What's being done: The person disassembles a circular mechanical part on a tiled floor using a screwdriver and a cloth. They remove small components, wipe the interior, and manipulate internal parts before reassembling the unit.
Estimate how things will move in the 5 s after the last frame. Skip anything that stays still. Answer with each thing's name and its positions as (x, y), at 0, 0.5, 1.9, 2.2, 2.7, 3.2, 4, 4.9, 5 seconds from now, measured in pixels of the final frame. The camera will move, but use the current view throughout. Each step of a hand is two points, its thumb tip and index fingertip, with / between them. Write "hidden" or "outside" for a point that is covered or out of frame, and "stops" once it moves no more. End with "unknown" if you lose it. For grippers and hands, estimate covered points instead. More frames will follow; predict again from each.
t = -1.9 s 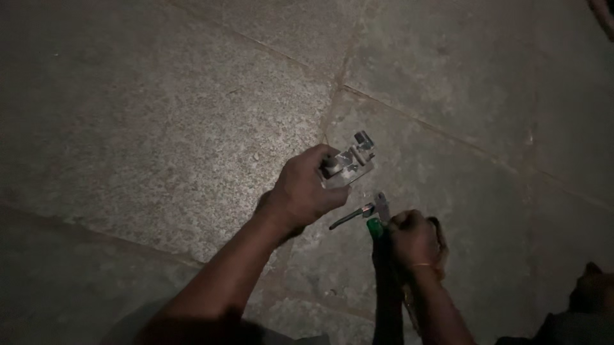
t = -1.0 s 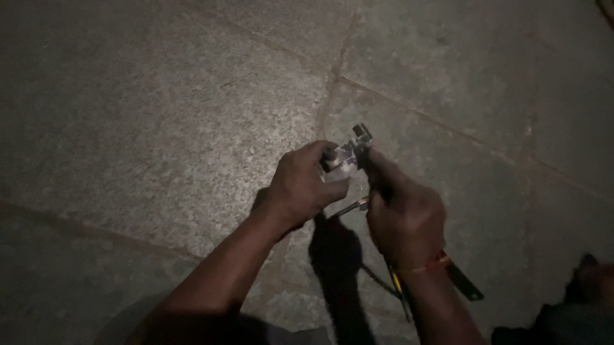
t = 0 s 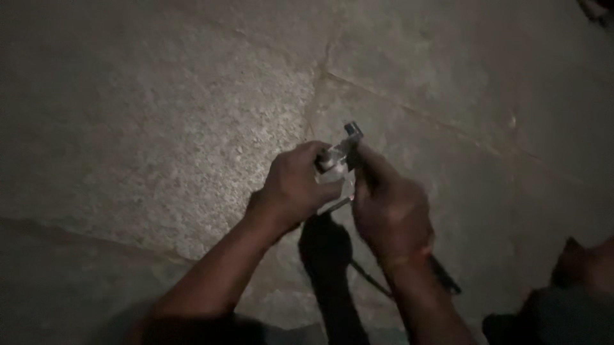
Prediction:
round metal housing: (335, 160) (334, 158) (313, 156) (313, 160) (330, 155) (338, 154) (338, 157) stops
flat hacksaw blade: (405, 222) (405, 230) (414, 247) stops
small dark sandpaper piece: hidden hidden (364, 196) (363, 199) (376, 159) (353, 156) (347, 150) (351, 147) (347, 165)
left hand: (340, 186)/(331, 156) (338, 180)/(329, 153) (297, 127)/(309, 134) (312, 130)/(313, 135) (325, 140)/(331, 144) (338, 147)/(344, 149) (328, 162)/(324, 163) (336, 149)/(331, 148) (331, 159)/(328, 156)
right hand: (362, 178)/(363, 153) (356, 177)/(356, 153) (415, 207)/(419, 193) (370, 204)/(366, 190) (389, 180)/(391, 177) (353, 152)/(373, 146) (350, 150)/(360, 145) (352, 142)/(358, 142) (349, 161)/(358, 154)

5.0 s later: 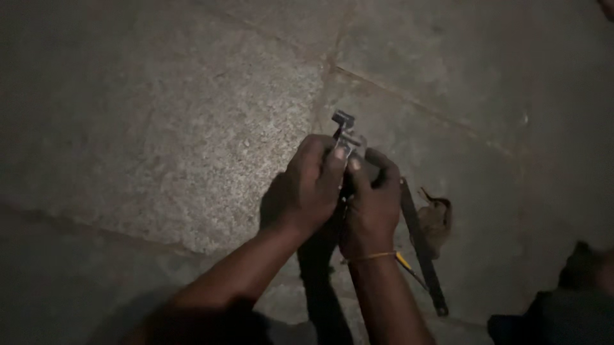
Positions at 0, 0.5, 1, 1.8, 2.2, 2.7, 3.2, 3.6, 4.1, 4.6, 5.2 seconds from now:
round metal housing: (348, 155) (346, 158) (346, 158) (338, 157) (344, 169) (334, 162) (327, 165) (332, 164) (331, 182) (329, 184) (324, 179)
green and yellow screwdriver: (395, 253) (395, 253) (395, 253) (395, 253) (395, 253) (395, 253) (395, 253) (395, 253) (395, 253) (387, 236) (424, 209)
small dark sandpaper piece: (354, 161) (339, 178) (369, 169) (351, 141) (357, 163) (343, 150) (348, 159) (325, 157) (377, 193) stops
left hand: (338, 155)/(335, 151) (337, 134)/(335, 150) (338, 143)/(336, 152) (329, 149)/(327, 157) (335, 138)/(332, 158) (321, 136)/(320, 152) (304, 135)/(307, 147) (307, 140)/(308, 153) (303, 140)/(317, 152) (301, 138)/(321, 151) (290, 136)/(306, 148)
right hand: (357, 158)/(366, 150) (337, 182)/(350, 173) (374, 166)/(374, 172) (352, 145)/(361, 139) (356, 163)/(370, 151) (344, 152)/(352, 156) (354, 161)/(358, 161) (327, 158)/(342, 156) (387, 194)/(388, 190) (374, 236)/(386, 228) (425, 203)/(425, 192)

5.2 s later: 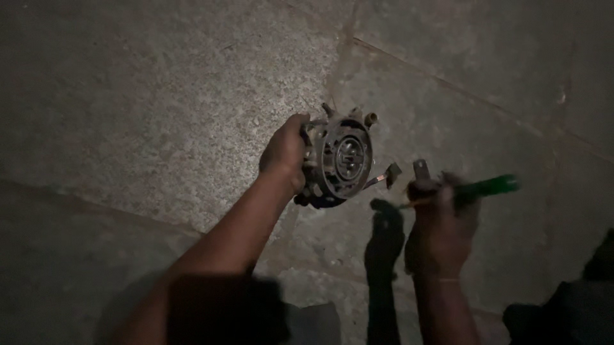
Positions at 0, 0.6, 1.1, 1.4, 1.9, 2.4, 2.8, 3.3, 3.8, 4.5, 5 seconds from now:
round metal housing: (337, 160) (341, 160) (342, 162) (343, 161) (339, 157) (343, 160) (346, 163) (341, 164) (342, 164) (351, 156) (354, 156)
green and yellow screwdriver: (449, 196) (415, 178) stops
dark drill bit: (369, 183) (369, 183) (375, 195) (418, 173) (340, 132) hidden hidden hidden hidden hidden hidden
left hand: (302, 114)/(318, 127) (309, 114)/(328, 126) (311, 118)/(329, 131) (310, 117)/(331, 128) (314, 119)/(330, 129) (316, 120)/(333, 127) (317, 126)/(334, 134) (315, 124)/(333, 133) (318, 120)/(336, 131) (330, 119)/(340, 130) (331, 117)/(338, 133)
right hand: (445, 187)/(445, 176) (411, 183)/(423, 179) (396, 210)/(384, 204) (415, 178)/(432, 165) (344, 132)/(351, 128) (354, 136)/(358, 134) (361, 130)/(363, 130) (351, 145)/(352, 138) (353, 146)/(350, 135) (370, 160)/(369, 143) (373, 152)/(373, 136)

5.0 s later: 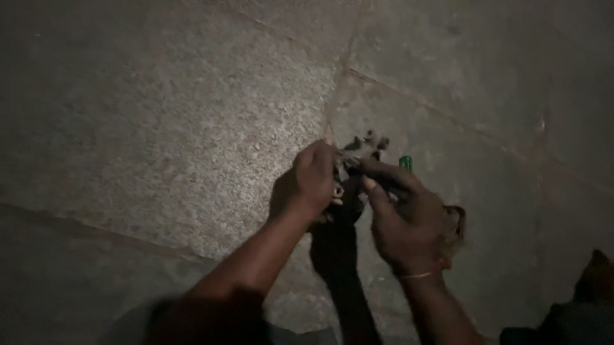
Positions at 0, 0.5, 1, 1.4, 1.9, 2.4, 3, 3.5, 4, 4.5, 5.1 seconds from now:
round metal housing: (350, 178) (349, 177) (350, 176) (348, 176) (352, 180) (354, 176) (355, 173) (350, 159) (356, 152) (372, 159) (379, 171)
dark drill bit: hidden hidden hidden (359, 188) (375, 177) (397, 189) (385, 157) (378, 143) (389, 151) (406, 158) (414, 171)
left hand: (328, 141)/(335, 156) (327, 144)/(337, 158) (326, 150)/(336, 159) (320, 143)/(329, 150) (327, 144)/(339, 155) (340, 134)/(342, 147) (371, 124)/(354, 152) (358, 187)/(340, 122) (359, 173)/(361, 113) (370, 176)/(377, 142) (375, 191)/(386, 154)
right hand: (370, 177)/(370, 161) (367, 184)/(369, 168) (365, 181)/(365, 168) (373, 188)/(371, 179) (382, 187)/(385, 172) (402, 189)/(402, 182) (390, 165)/(392, 159) (374, 146)/(383, 134) (411, 156)/(405, 151) (421, 174)/(411, 159) (420, 174)/(424, 174)

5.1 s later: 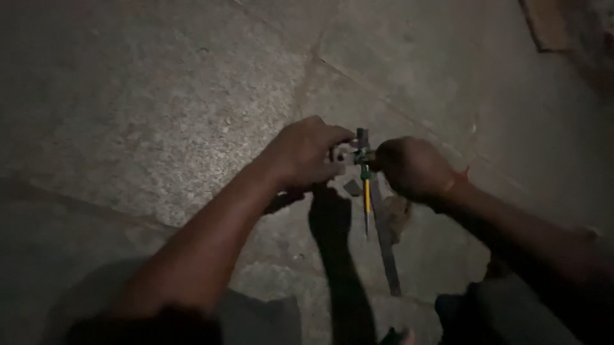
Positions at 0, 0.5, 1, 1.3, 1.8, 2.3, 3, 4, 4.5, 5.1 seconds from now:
round metal housing: (342, 154) (344, 168) (340, 150) (336, 136) (340, 139) (342, 164) (322, 145) (312, 131) stops
dark drill bit: (371, 156) (373, 171) (369, 156) (367, 148) (367, 164) (350, 205) (328, 189) (323, 174) stops
left hand: (337, 172)/(348, 139) (340, 180)/(349, 152) (335, 168)/(341, 138) (330, 153)/(336, 117) (342, 180)/(327, 114) (331, 206)/(325, 140) (318, 187)/(307, 120) (310, 170)/(296, 106) (310, 171)/(292, 107) (307, 171)/(291, 108)
right hand: (376, 158)/(380, 159) (374, 171)/(375, 179) (369, 161)/(374, 172) (379, 161)/(379, 153) (373, 166)/(366, 178) (348, 218)/(348, 217) (330, 190)/(329, 195) (315, 183)/(315, 183) (325, 175)/(322, 179) (328, 170)/(323, 175)

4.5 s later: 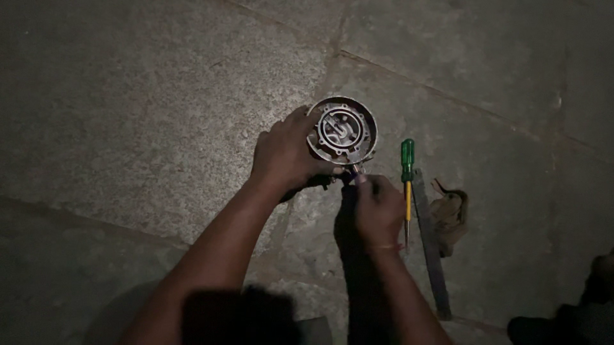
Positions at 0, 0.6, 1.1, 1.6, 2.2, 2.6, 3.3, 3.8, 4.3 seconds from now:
green and yellow screwdriver: (408, 187) (408, 187) (408, 187) (408, 187) (452, 176) (369, 233) (377, 211) (372, 206) (381, 201)
dark drill bit: (360, 175) (357, 174) (355, 180) (420, 156) (407, 123) stops
right hand: (361, 177)/(359, 181) (364, 171)/(361, 176) (361, 177)/(350, 187) (432, 172)/(418, 167) (450, 185)/(450, 182) (373, 222)/(388, 201) (365, 203)/(370, 185) (364, 204)/(367, 182) (370, 198)/(370, 178)

